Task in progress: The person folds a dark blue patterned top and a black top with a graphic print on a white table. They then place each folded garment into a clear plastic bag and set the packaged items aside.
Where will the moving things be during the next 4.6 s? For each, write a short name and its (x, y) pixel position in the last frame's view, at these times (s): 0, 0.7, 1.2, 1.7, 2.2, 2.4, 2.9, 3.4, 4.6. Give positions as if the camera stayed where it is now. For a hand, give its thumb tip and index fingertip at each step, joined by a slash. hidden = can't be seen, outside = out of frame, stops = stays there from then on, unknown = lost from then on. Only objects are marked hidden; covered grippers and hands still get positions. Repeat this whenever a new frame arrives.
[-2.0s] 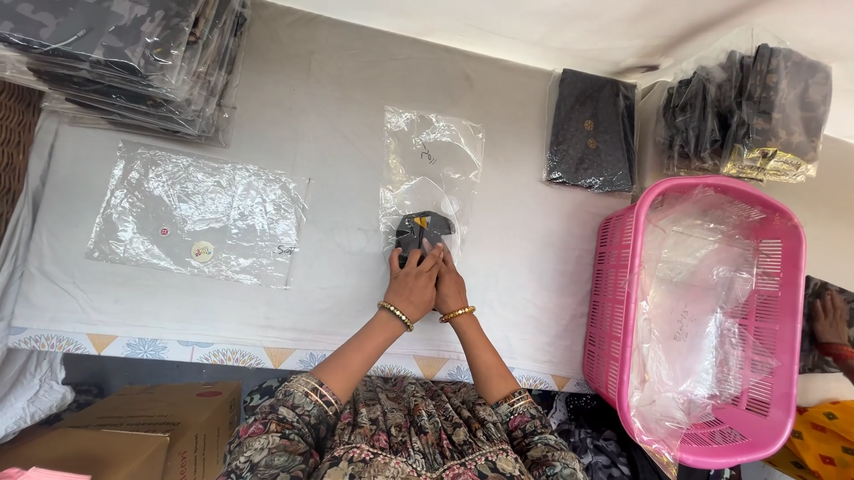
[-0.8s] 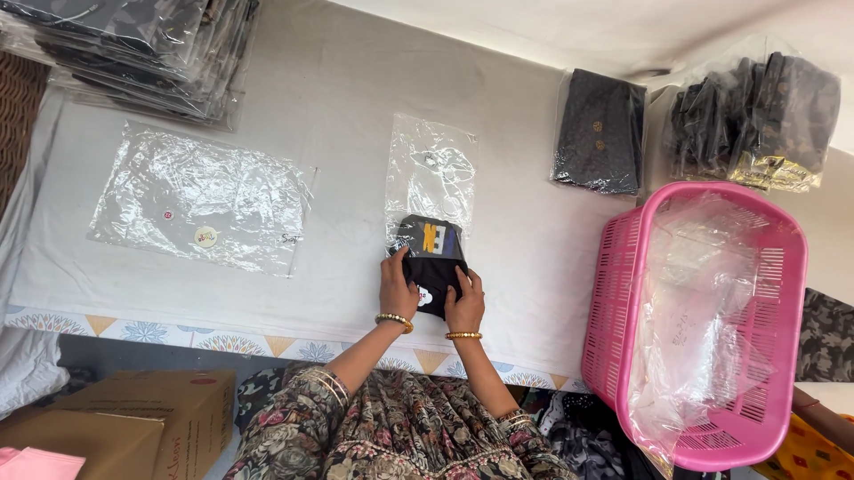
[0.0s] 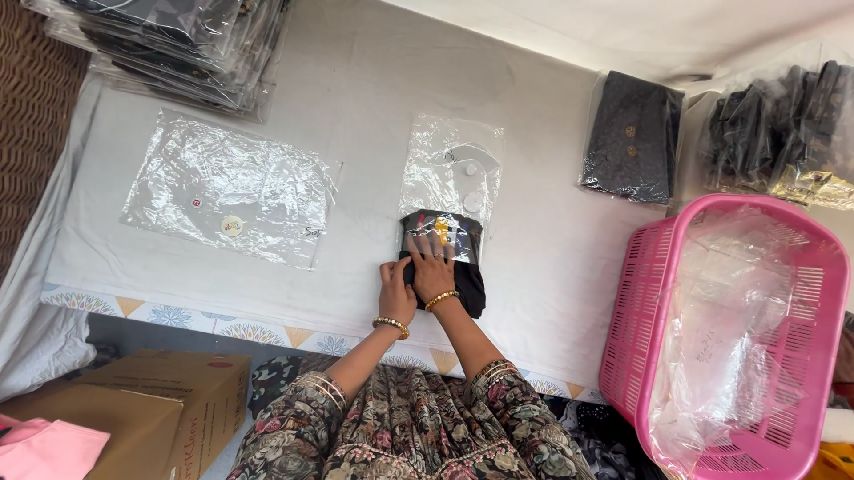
folded black top with graphic print: (442, 261) (443, 261) (443, 265) (445, 259) (441, 250) (442, 217) (442, 204) (445, 194) (440, 239)
small clear plastic bag: (448, 189) (448, 190) (450, 194) (450, 194) (448, 191) (447, 173) (445, 152) (436, 152) (419, 188)
left hand: (405, 288)/(406, 258) (407, 286)/(404, 260) (409, 291)/(388, 277) (445, 287)/(435, 281) (422, 286)/(411, 265) (419, 292)/(417, 272) (433, 230)/(434, 204) (449, 251)/(450, 228) (427, 270)/(437, 243)
right hand: (412, 270)/(410, 236) (415, 269)/(422, 235) (454, 301)/(476, 277) (430, 308)/(461, 269) (443, 280)/(452, 272) (442, 250)/(452, 241) (442, 245)/(451, 235) (445, 225)/(453, 224) (440, 290)/(441, 263)

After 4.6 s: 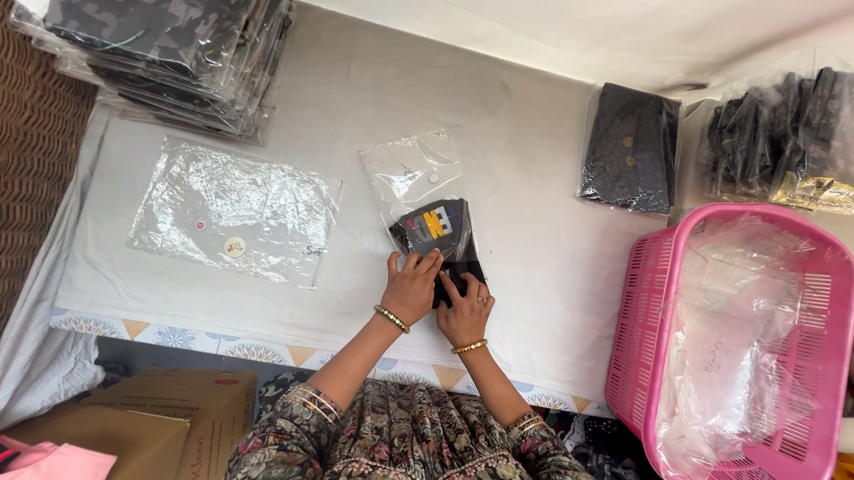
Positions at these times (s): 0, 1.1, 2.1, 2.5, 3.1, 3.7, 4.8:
folded black top with graphic print: (442, 251) (442, 249) (442, 252) (444, 252) (440, 250) (442, 243) (439, 204)
small clear plastic bag: (420, 200) (429, 198) (432, 202) (432, 202) (432, 202) (432, 198) (444, 236)
left hand: (429, 282)/(439, 255) (427, 289)/(439, 264) (427, 295)/(405, 289) (437, 294)/(421, 294) (451, 291)/(445, 277) (445, 269)/(450, 263) (463, 295)/(487, 276)
right hand: (443, 302)/(444, 275) (409, 279)/(401, 247) (474, 282)/(486, 280) (470, 280)/(484, 280) (451, 295)/(458, 267) (432, 294)/(440, 272) (439, 247)/(460, 220)

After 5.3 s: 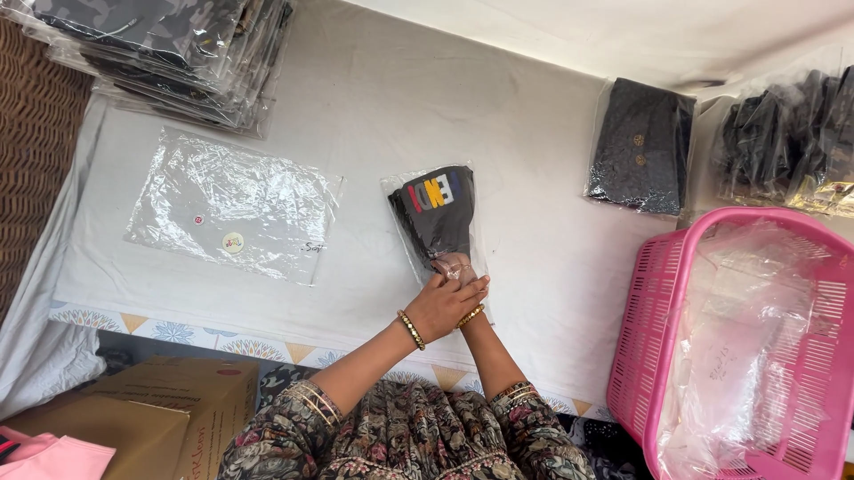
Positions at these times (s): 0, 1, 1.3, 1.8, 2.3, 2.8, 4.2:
folded black top with graphic print: (436, 216) (453, 226) stops
left hand: (467, 308)/(483, 295) (445, 348)/(456, 347) (471, 317)/(465, 280) (463, 286)/(450, 253) (485, 285)/(485, 249) (475, 278)/(491, 246) (472, 277)/(495, 257)
right hand: (432, 269)/(432, 253) (455, 279)/(448, 249) (457, 274)/(469, 247) (456, 280)/(470, 257) (477, 334)/(478, 324) (487, 302)/(486, 285) (493, 297)/(497, 299)

